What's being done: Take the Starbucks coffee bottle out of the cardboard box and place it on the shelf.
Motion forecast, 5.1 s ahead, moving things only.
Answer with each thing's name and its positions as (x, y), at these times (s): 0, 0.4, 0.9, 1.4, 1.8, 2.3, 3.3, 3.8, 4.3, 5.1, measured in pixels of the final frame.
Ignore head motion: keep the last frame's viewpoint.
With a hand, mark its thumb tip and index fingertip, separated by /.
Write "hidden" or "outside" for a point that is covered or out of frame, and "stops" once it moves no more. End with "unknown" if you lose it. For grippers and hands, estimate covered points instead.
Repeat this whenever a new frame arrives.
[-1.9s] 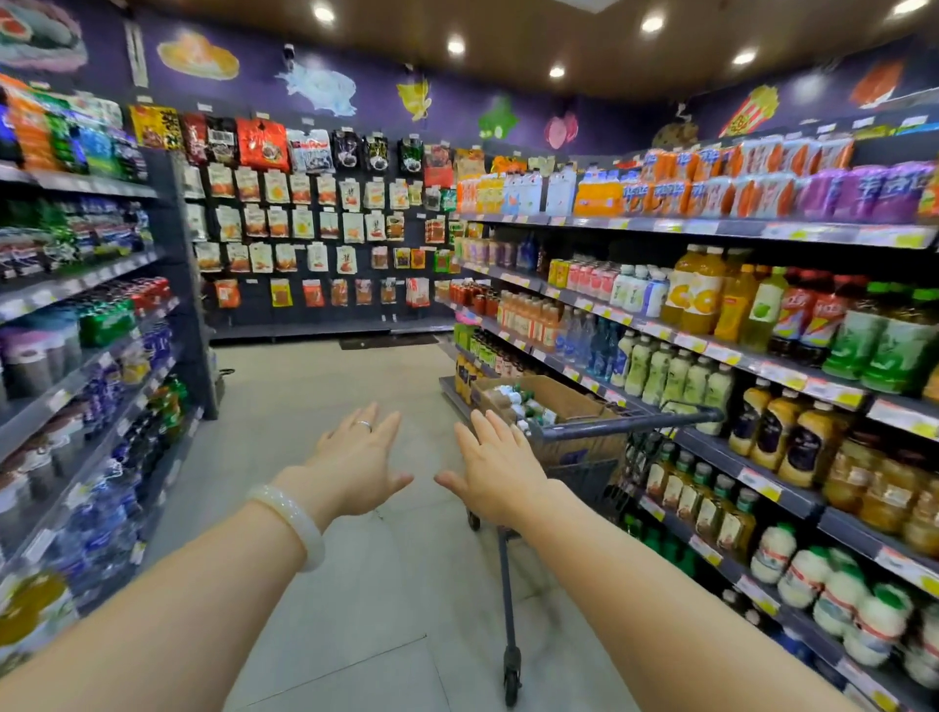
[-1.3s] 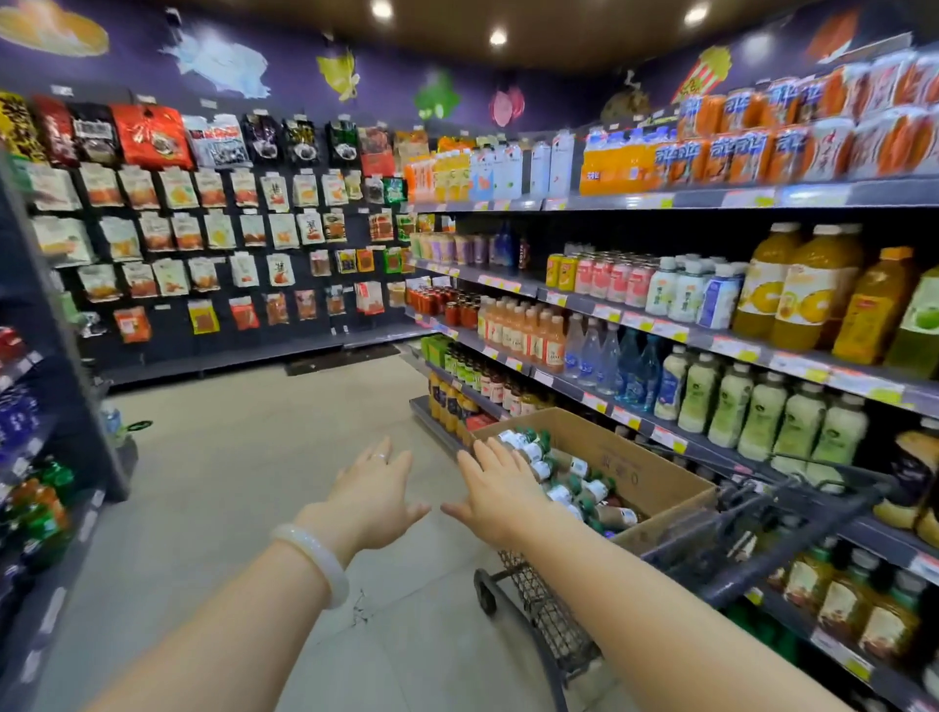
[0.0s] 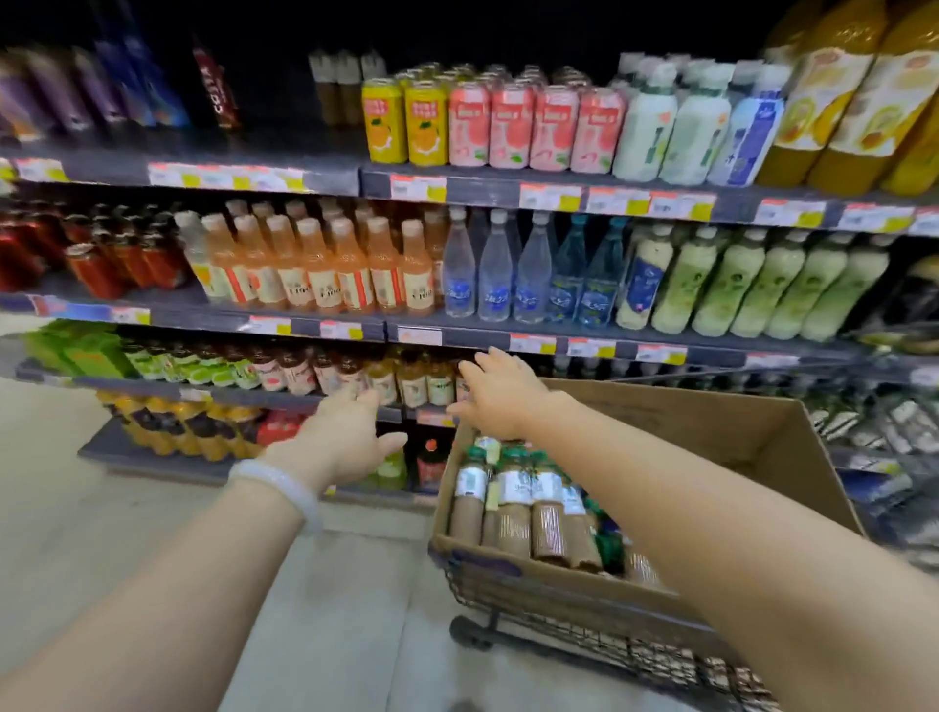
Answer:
Starbucks caffe latte bottle with green cap: (515, 506) (515, 506) (511, 501) (514, 499) (477, 389) (230, 249) (218, 72) (261, 64) (301, 68) (341, 88)
Starbucks caffe latte bottle with green cap: (549, 508) (549, 508) (544, 501) (546, 492) (507, 383) (265, 249) (292, 68) (355, 86) (366, 87) (372, 89)
left hand: (404, 428)/(374, 381) (463, 439)/(456, 399) (517, 499)/(504, 492) (532, 503)/(509, 485) (490, 395)/(485, 382) (244, 251)/(258, 246) (232, 76)/(229, 58) (274, 64)/(264, 46) (312, 75)/(305, 57) (348, 115)/(336, 98)
right hand: (446, 401)/(465, 366) (503, 416)/(529, 394) (527, 507)/(551, 499) (531, 503)/(546, 500) (498, 404)/(513, 384) (259, 271)/(285, 249) (282, 80)/(307, 53) (344, 96)/(368, 76) (349, 105)/(382, 90) (360, 112)/(385, 95)

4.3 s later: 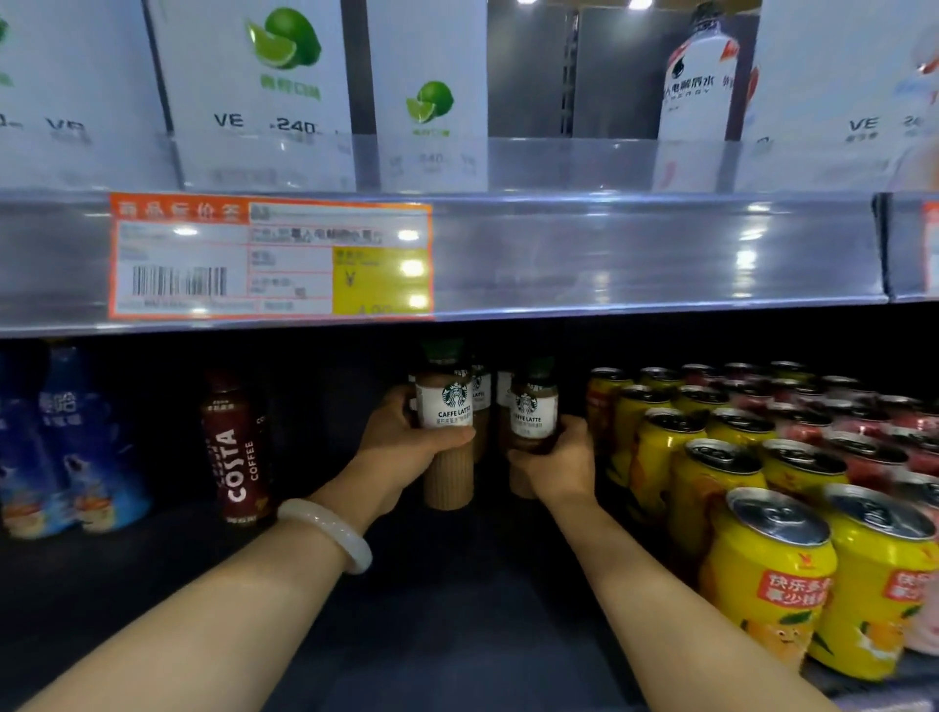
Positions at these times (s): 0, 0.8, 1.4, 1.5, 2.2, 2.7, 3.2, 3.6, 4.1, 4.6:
Starbucks caffe latte bottle with green cap: (446, 426) (475, 423) (482, 422) (481, 422) (481, 416) stops
left hand: (469, 436)/(439, 397) (495, 468)/(455, 433) (496, 459)/(465, 434) (496, 458)/(465, 433) (500, 469)/(459, 431) (495, 477)/(482, 406) outside outside outside outside
right hand: (503, 455)/(549, 422) (514, 460)/(547, 426) (516, 458)/(542, 419) (517, 457)/(543, 421) (512, 459)/(550, 427) (526, 458)/(551, 392) outside outside outside outside

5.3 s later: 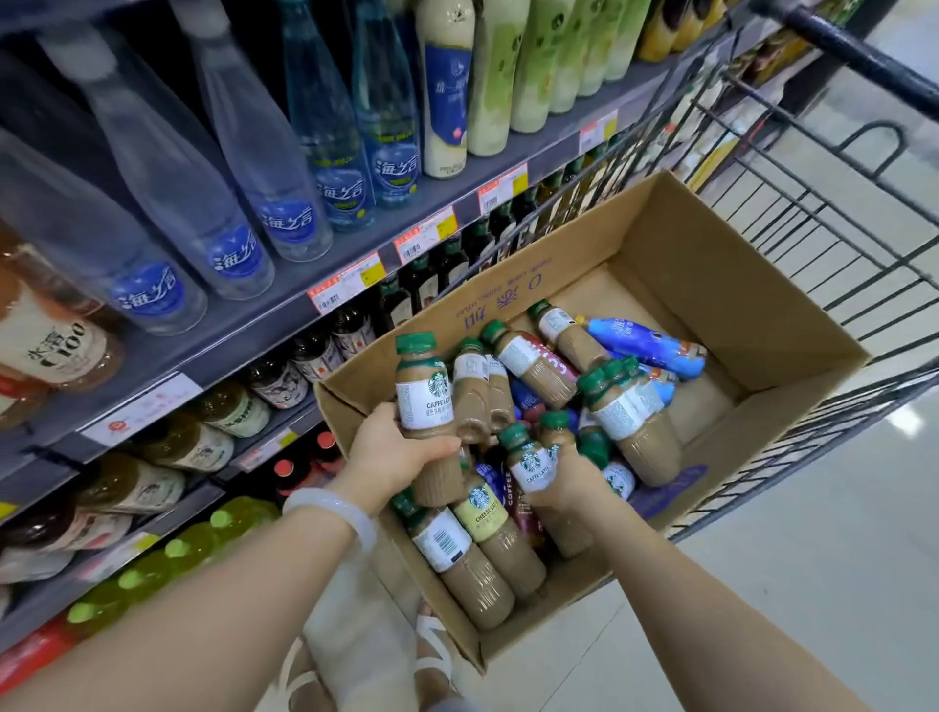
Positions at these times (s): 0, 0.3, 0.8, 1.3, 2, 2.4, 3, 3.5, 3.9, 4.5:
Starbucks caffe latte bottle with green cap: (428, 420) (406, 413) (237, 316) hidden hidden hidden hidden hidden hidden hidden
Starbucks caffe latte bottle with green cap: (546, 489) (538, 479) (363, 306) hidden hidden hidden hidden hidden hidden hidden
left hand: (459, 443)/(424, 410) (438, 436)/(402, 402) (297, 352)/(249, 305) unknown
right hand: (523, 500)/(554, 461) (522, 480)/(547, 460) (333, 333)/(381, 281) unknown

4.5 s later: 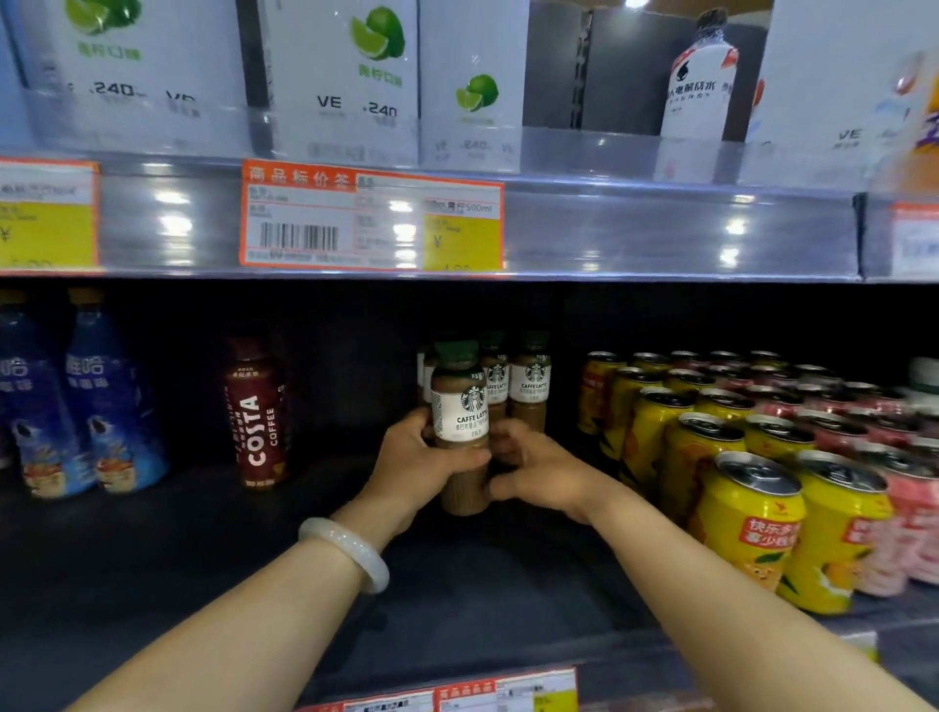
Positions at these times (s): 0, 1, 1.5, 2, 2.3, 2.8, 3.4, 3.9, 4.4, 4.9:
Starbucks caffe latte bottle with green cap: (461, 427) (546, 411) stops
left hand: (486, 457)/(466, 413) (549, 452)/(523, 429) (545, 459)/(514, 428) (558, 490)/(553, 419) (698, 561)/(693, 478) outside outside outside outside outside
right hand: (484, 491)/(477, 434) (533, 461)/(553, 429) (530, 463)/(563, 429) (578, 499)/(581, 433) (721, 541)/(712, 468) outside outside outside outside outside

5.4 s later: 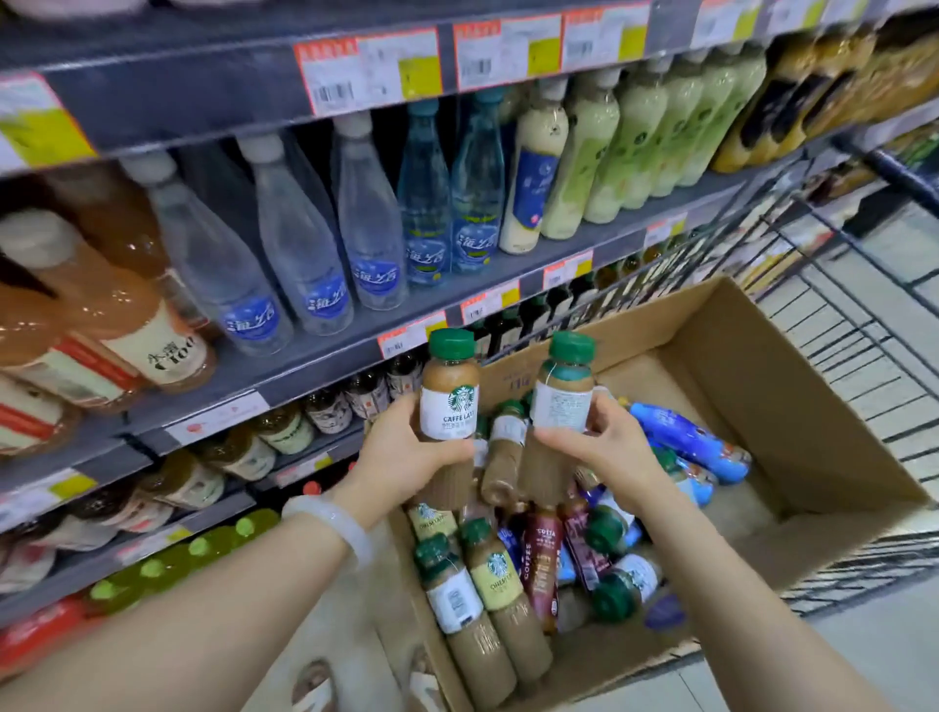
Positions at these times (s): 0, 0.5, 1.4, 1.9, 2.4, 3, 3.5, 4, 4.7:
Starbucks caffe latte bottle with green cap: (449, 418) hidden hidden hidden hidden outside outside outside outside
Starbucks caffe latte bottle with green cap: (558, 420) outside hidden outside outside outside outside outside outside
left hand: (476, 448)/(451, 405) outside unknown
right hand: (535, 432)/(556, 405) outside/(29, 190) unknown

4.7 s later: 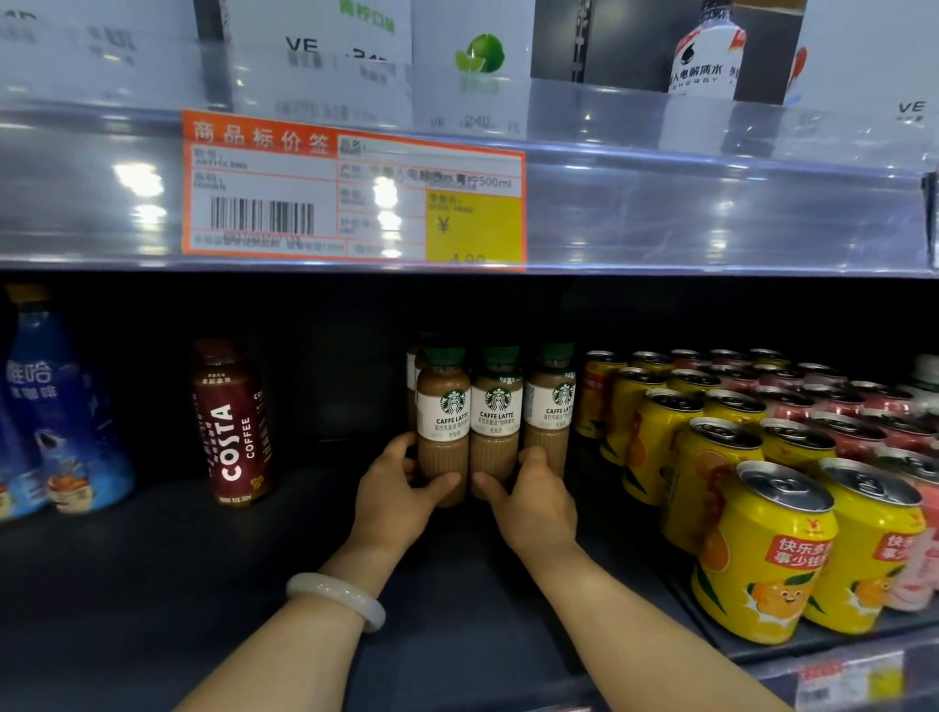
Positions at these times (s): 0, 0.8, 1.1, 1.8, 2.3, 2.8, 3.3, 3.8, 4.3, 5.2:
left hand: (458, 470)/(419, 424) (458, 473)/(418, 440) (461, 473)/(422, 441) (518, 499)/(481, 431) outside outside outside outside outside outside
right hand: (477, 471)/(516, 460) (488, 466)/(517, 453) (486, 466)/(517, 452) (516, 503)/(531, 461) outside outside outside outside outside outside

